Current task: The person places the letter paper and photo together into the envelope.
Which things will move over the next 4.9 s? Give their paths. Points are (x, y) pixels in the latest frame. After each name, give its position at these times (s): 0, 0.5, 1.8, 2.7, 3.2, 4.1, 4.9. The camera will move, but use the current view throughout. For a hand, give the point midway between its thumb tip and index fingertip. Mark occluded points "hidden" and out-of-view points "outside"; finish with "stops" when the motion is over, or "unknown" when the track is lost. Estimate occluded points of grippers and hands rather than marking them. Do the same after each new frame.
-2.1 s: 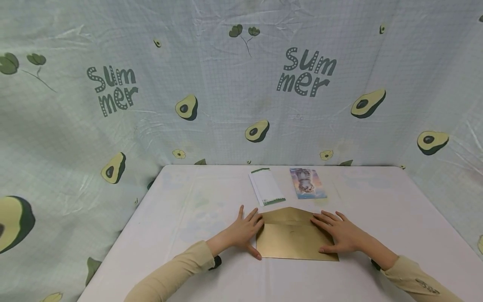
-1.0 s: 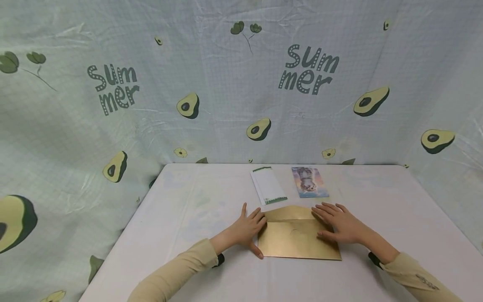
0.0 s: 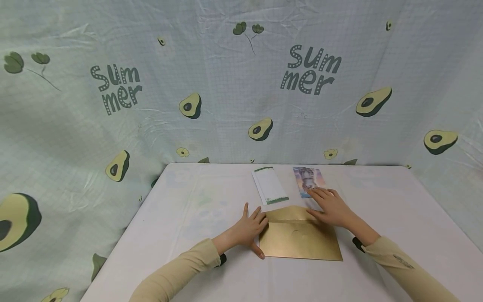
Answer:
right hand: (304, 200) (297, 191) (314, 187) (314, 189) (321, 191) (324, 188) (324, 184)

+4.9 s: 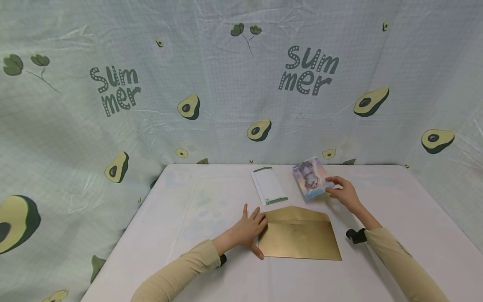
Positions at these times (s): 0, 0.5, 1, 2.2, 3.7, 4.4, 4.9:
cat photo: (312, 179) (307, 180) (305, 183) (309, 198) (300, 210) (297, 212) (295, 216)
right hand: (323, 184) (323, 184) (324, 184) (329, 184) (315, 193) (312, 197) (309, 200)

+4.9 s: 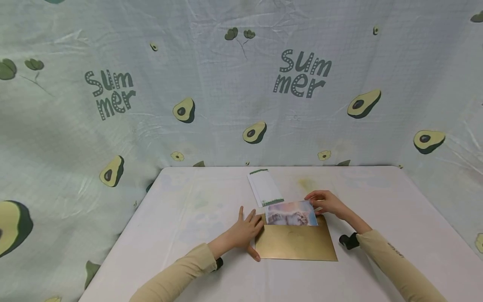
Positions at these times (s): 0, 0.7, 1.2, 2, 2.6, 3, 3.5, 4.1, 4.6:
right hand: (304, 201) (302, 210) (304, 214) (306, 218) (308, 220) (301, 218) (291, 218) stops

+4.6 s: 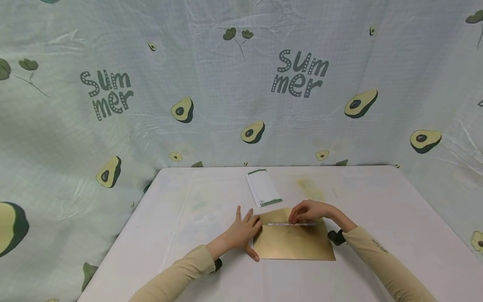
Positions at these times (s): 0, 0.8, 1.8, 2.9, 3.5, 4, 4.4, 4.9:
right hand: (291, 220) (291, 213) (287, 200) (279, 192) (275, 193) (276, 197) (276, 198) (279, 196)

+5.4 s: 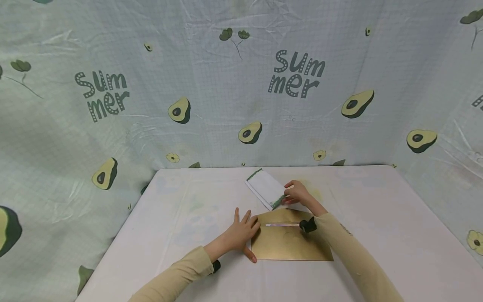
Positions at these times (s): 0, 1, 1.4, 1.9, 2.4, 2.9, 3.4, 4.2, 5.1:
folded white letter paper with green borders: (269, 188) (277, 187) (280, 187) (283, 187) (285, 187) (287, 185) (292, 188) (297, 196) (305, 203)
right hand: (282, 190) (288, 190) (292, 189) (298, 184) (304, 184) (310, 183) (314, 183) (319, 186) (324, 189)

